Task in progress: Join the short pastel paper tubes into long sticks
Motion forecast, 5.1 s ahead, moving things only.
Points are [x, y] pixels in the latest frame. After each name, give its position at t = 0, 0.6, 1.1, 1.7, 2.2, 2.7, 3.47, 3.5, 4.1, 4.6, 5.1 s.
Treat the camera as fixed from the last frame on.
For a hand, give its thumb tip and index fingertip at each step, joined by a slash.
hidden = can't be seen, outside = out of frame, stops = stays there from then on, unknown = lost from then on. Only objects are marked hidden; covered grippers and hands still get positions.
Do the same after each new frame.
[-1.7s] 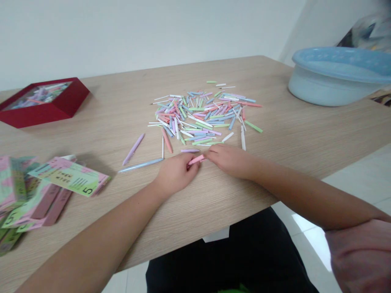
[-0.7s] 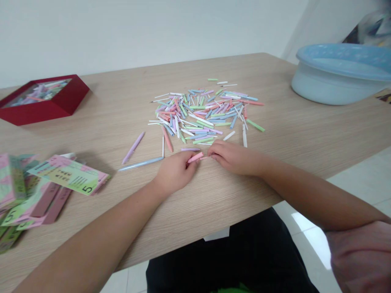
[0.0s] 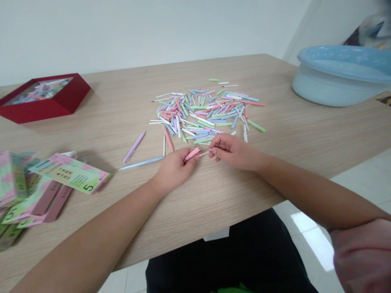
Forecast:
white pen refill: [206, 151] [207, 152] [208, 152] [206, 156] [209, 153] [210, 154] [217, 143] [217, 143] hidden hidden [209, 152]
small pink pen plunger: hidden hidden hidden hidden hidden hidden [211, 144] [211, 144] [213, 145] [210, 148] [202, 150]
left hand: [198, 157]/[197, 161] [198, 157]/[196, 162] [198, 157]/[197, 162] [199, 156]/[199, 160] [201, 156]/[198, 161] [203, 158]/[202, 161] stops
right hand: [211, 153]/[212, 149] [212, 154]/[211, 150] [213, 154]/[211, 150] [206, 160]/[207, 156] [205, 157]/[200, 159] [204, 158]/[199, 158] [206, 150]/[209, 148] [206, 150]/[209, 148] [209, 147]/[209, 145] [209, 151]/[208, 148] [202, 158]/[194, 147]

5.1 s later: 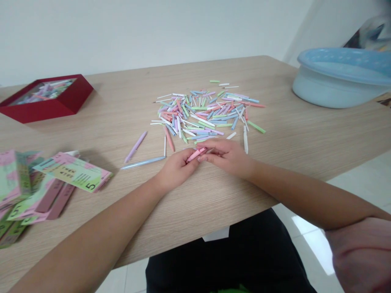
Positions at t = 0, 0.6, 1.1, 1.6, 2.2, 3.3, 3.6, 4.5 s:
pink pen barrel with clip: [193, 155] [187, 154] [194, 157] [198, 162] [199, 165] [194, 164] [195, 164] [202, 173]
white pen refill: [209, 151] [221, 151] [219, 153] [212, 158] [210, 161] [225, 148] [224, 158] [217, 164]
left hand: [205, 159]/[202, 163] [195, 157]/[203, 159] [200, 158]/[204, 158] [201, 163]/[205, 161] [200, 165]/[202, 168] [205, 164]/[208, 164] [206, 166]/[209, 170] [218, 178]/[215, 183]
right hand: [202, 158]/[195, 147] [217, 146]/[217, 146] [220, 153]/[218, 156] [213, 157]/[214, 159] [209, 162]/[210, 164] [236, 149]/[233, 148] [238, 159]/[235, 158] [221, 168]/[219, 165]

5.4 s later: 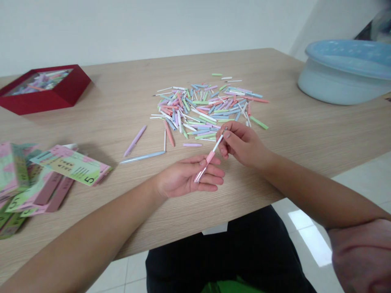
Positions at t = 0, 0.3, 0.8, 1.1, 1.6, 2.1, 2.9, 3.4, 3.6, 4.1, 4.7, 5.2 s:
pink pen barrel with clip: [204, 167] [204, 166] [209, 164] [206, 166] [202, 172] [197, 179] [183, 178] [184, 179] [182, 179] [182, 180] [181, 183] [180, 184]
white pen refill: [218, 143] [216, 142] [218, 150] [214, 162] [211, 169] [210, 178] [185, 151] [184, 151] [184, 151] [185, 153] [186, 157] [186, 159]
coral pen tube: hidden hidden hidden hidden hidden hidden hidden [201, 112] [199, 110] [202, 117] [205, 127] [201, 125]
left hand: [207, 163]/[218, 164] [207, 160]/[217, 162] [213, 165]/[214, 169] [209, 168]/[208, 178] [210, 173]/[213, 180] [211, 180]/[200, 190] [185, 143]/[182, 168] [186, 139]/[179, 166] [186, 141]/[180, 167] [188, 143]/[181, 168] [189, 144]/[183, 170] [188, 145]/[184, 171]
right hand: [222, 132]/[222, 138] [217, 130]/[219, 137] [224, 144]/[223, 143] [219, 165]/[216, 163] [214, 174]/[212, 174] [211, 184]/[206, 183] [212, 116]/[207, 112] [201, 114]/[205, 114] [198, 112]/[205, 114] [206, 120]/[208, 124] [212, 130]/[214, 130] [196, 102]/[193, 101]

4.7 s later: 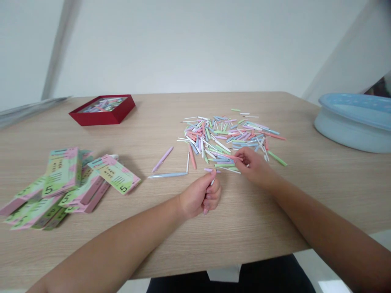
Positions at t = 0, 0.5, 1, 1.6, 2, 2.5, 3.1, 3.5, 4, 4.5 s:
pink pen barrel with clip: [206, 205] [205, 206] [202, 212] [203, 212] [203, 213] [201, 198] [203, 203] [202, 204] [211, 192] [215, 192]
white pen refill: [213, 181] [212, 182] [213, 185] [214, 189] [214, 187] [208, 175] [215, 181] [221, 178] [217, 188] hidden
pink tapered pen tube: hidden hidden hidden [214, 131] [213, 133] [226, 155] [237, 161] [236, 165] [227, 180] [229, 179]
left hand: [217, 170]/[207, 193] [217, 170]/[208, 194] [217, 173]/[209, 197] [219, 173]/[210, 196] [219, 173]/[210, 196] [212, 160]/[205, 183] [223, 169]/[209, 189] [226, 171]/[212, 192] [221, 169]/[222, 192] [227, 186]/[229, 179]
right hand: [234, 158]/[235, 159] [220, 132]/[216, 131] unknown

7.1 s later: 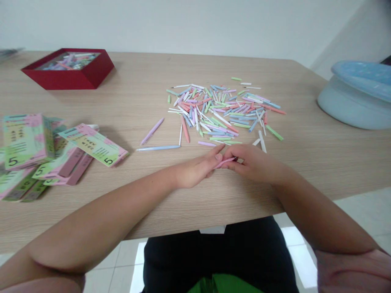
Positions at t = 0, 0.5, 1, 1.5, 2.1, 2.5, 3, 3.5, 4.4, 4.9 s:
pink pen barrel with clip: [216, 167] [212, 162] [208, 158] [205, 154] [207, 154] [207, 155] [205, 152] [204, 141] [203, 138] [221, 137]
pink tapered pen tube: [227, 161] [224, 165] [226, 161] [222, 152] [224, 155] [221, 154] [224, 152] [221, 149] [219, 148] [247, 128]
right hand: [221, 165]/[222, 167] [221, 168]/[214, 171] [220, 164]/[224, 167] [224, 155]/[222, 154] [221, 159]/[220, 156] [220, 156]/[223, 159] [223, 154]/[221, 155] [224, 153]/[225, 156] [219, 154]/[218, 156] [236, 136]/[236, 131]

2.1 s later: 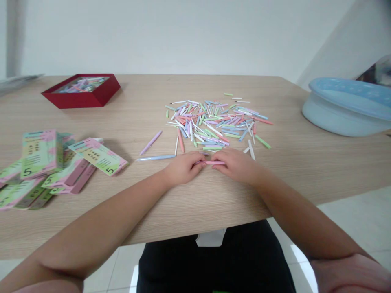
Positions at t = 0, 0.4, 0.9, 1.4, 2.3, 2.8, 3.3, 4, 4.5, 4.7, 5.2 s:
pink pen barrel with clip: [200, 163] [200, 163] [198, 161] [197, 151] [195, 148] [211, 147] [215, 157] [215, 156] [214, 183] [218, 185] [209, 164]
pink tapered pen tube: [216, 163] [213, 162] [216, 160] [212, 157] [210, 157] [233, 139] [221, 146] [219, 145] [209, 161] [209, 163] [208, 157]
left hand: [206, 165]/[206, 167] [206, 165]/[208, 166] [204, 159]/[207, 156] [190, 148]/[203, 145] [190, 142]/[204, 146] [201, 152]/[201, 151] [203, 166]/[207, 158] [206, 165]/[207, 154] [211, 162]/[212, 161] [212, 163]/[213, 162] [210, 163]/[214, 159]
right hand: [213, 167]/[213, 164] [212, 164]/[216, 167] [215, 162]/[213, 163] [215, 161]/[216, 164] [210, 162]/[210, 164] [223, 145]/[225, 141] [218, 153]/[217, 154] [216, 153]/[216, 155] [210, 167]/[214, 178] [211, 170]/[216, 179] [211, 172]/[210, 166]

